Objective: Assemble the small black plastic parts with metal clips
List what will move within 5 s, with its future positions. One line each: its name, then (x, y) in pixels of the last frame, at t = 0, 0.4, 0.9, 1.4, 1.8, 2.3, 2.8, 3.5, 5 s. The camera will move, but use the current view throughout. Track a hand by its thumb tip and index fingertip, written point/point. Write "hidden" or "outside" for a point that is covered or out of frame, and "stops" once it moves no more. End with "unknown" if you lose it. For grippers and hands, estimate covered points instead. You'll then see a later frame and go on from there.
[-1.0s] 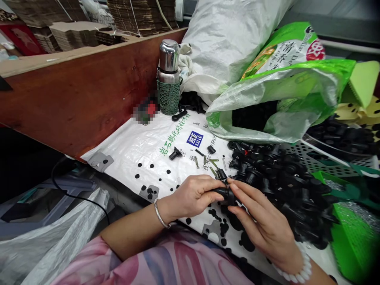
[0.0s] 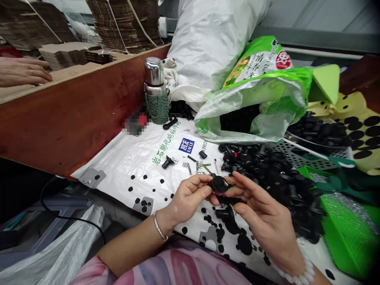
black flanged plastic knob: (220, 185) (229, 191) (227, 198) (227, 197) (228, 201) (230, 199) (233, 197) (227, 192) (227, 192)
left hand: (213, 188)/(217, 183) (219, 202)/(220, 185) (232, 211)/(236, 180) (236, 212)/(236, 186) (223, 194)/(233, 189) (219, 194)/(230, 187) (222, 199)/(237, 185) (217, 196)/(220, 180) (221, 199)/(228, 181)
right hand: (232, 202)/(233, 176) (224, 199)/(220, 188) (225, 208)/(219, 199) (232, 209)/(232, 198) (230, 210)/(233, 200) (235, 208)/(234, 197) (231, 204)/(223, 195) (232, 201)/(229, 189) (231, 198)/(225, 187)

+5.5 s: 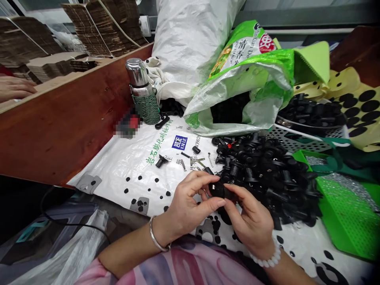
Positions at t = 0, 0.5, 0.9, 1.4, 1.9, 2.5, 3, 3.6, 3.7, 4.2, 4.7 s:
black flanged plastic knob: (218, 190) (219, 193) (221, 194) (216, 191) (211, 186) (212, 189) (217, 189) (216, 186) (214, 185) (217, 196) (222, 198)
left hand: (225, 202)/(224, 180) (210, 187)/(223, 180) (210, 193)/(221, 179) (208, 186)/(215, 179) (204, 183)/(210, 177) (205, 185)/(212, 179) (208, 186)/(216, 178) (210, 191)/(218, 177) (209, 191)/(217, 176) (230, 211)/(224, 184) (237, 216)/(234, 185)
right hand: (226, 197)/(224, 187) (226, 200)/(221, 189) (225, 200)/(222, 190) (222, 200)/(219, 187) (217, 192)/(214, 185) (218, 197)/(219, 195) (224, 197)/(219, 186) (217, 191)/(212, 190) (217, 191)/(211, 190) (223, 200)/(219, 189) (225, 205)/(224, 192)

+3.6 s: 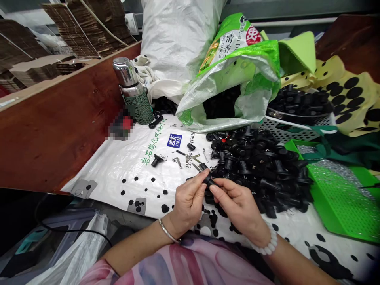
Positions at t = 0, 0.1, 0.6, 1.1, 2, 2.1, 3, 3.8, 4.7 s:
black flanged plastic knob: (210, 180) (208, 180) (211, 190) (216, 192) (211, 183) (212, 182) (212, 177) (204, 175) (198, 171)
left hand: (204, 186)/(211, 171) (203, 186)/(211, 171) (223, 204)/(217, 177) (229, 207)/(225, 178) (202, 176)/(209, 170) (202, 175)/(209, 169) (202, 174)/(210, 168) (200, 176)/(205, 165) (196, 168)/(202, 166)
right hand: (211, 186)/(207, 185) (211, 185)/(206, 185) (218, 194)/(214, 184) (220, 198)/(218, 186) (214, 189)/(213, 182) (214, 188)/(213, 181) (216, 186)/(213, 175) (209, 180)/(205, 176) (199, 176)/(201, 171)

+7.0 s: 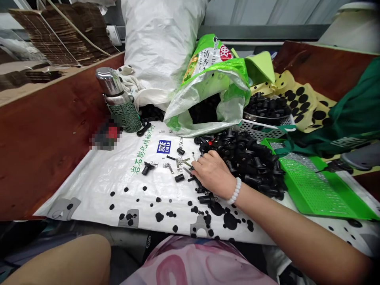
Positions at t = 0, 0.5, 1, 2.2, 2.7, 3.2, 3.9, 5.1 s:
black cylindrical sleeve with stem: hidden hidden (197, 160) (163, 181) (177, 185) (181, 188) (184, 193) (181, 192)
thin dark metal clip: hidden hidden hidden (184, 178) (191, 183) (193, 188) (193, 194) (189, 194)
right hand: (193, 170)/(197, 171) (193, 164)/(192, 162) (202, 165)/(199, 155) (187, 172)/(186, 173) (195, 186)/(191, 181) (195, 190)/(192, 191) (196, 198)/(192, 198) (189, 192)/(190, 201)

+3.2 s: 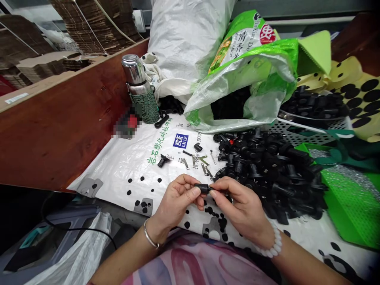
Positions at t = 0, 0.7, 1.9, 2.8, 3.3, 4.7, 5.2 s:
black cylindrical sleeve with stem: (202, 188) (203, 195) (199, 193) (175, 175) hidden hidden (176, 176)
short black plastic cap: (198, 147) (198, 147) (198, 147) (198, 147) (199, 147) (196, 144) (230, 178)
thin dark metal clip: (212, 189) (211, 195) (207, 194) (332, 174) (323, 163) (319, 133) (250, 169)
left hand: (200, 188)/(199, 186) (202, 190)/(197, 191) (199, 195)/(196, 190) (171, 174)/(166, 166) (200, 152)/(204, 145) (201, 145)/(200, 136) (234, 185)/(239, 172)
right hand: (214, 192)/(211, 192) (214, 199)/(210, 199) (207, 192)/(207, 201) (347, 175)/(338, 170) (334, 168)/(322, 165) (320, 138)/(316, 137) (261, 170)/(251, 160)

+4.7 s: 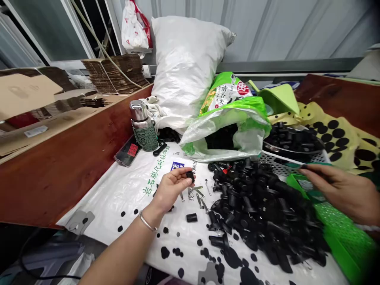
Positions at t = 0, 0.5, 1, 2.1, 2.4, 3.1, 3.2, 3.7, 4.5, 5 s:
short black plastic cap: (190, 176) (223, 214) (224, 226) (221, 229) (221, 231) (223, 243) (221, 249) (223, 244) (216, 234) (217, 233)
thin dark metal clip: (299, 169) (237, 207) (235, 229) (229, 230) (224, 229) hidden hidden hidden hidden hidden
left hand: (194, 179)/(193, 169) (225, 224)/(228, 209) (230, 234)/(232, 220) (219, 223)/(225, 224) (218, 230)/(221, 226) (224, 230)/(224, 239) (224, 230)/(225, 244) (219, 231)/(225, 219) (212, 221)/(220, 216) (214, 224)/(223, 218)
right hand: (299, 174)/(298, 172) (246, 209)/(238, 197) (245, 235)/(233, 230) (234, 237)/(228, 236) (229, 230)/(230, 240) (236, 252)/(230, 249) (235, 257)/(228, 251) (234, 249)/(229, 252) (232, 240)/(225, 234) (230, 238)/(224, 235)

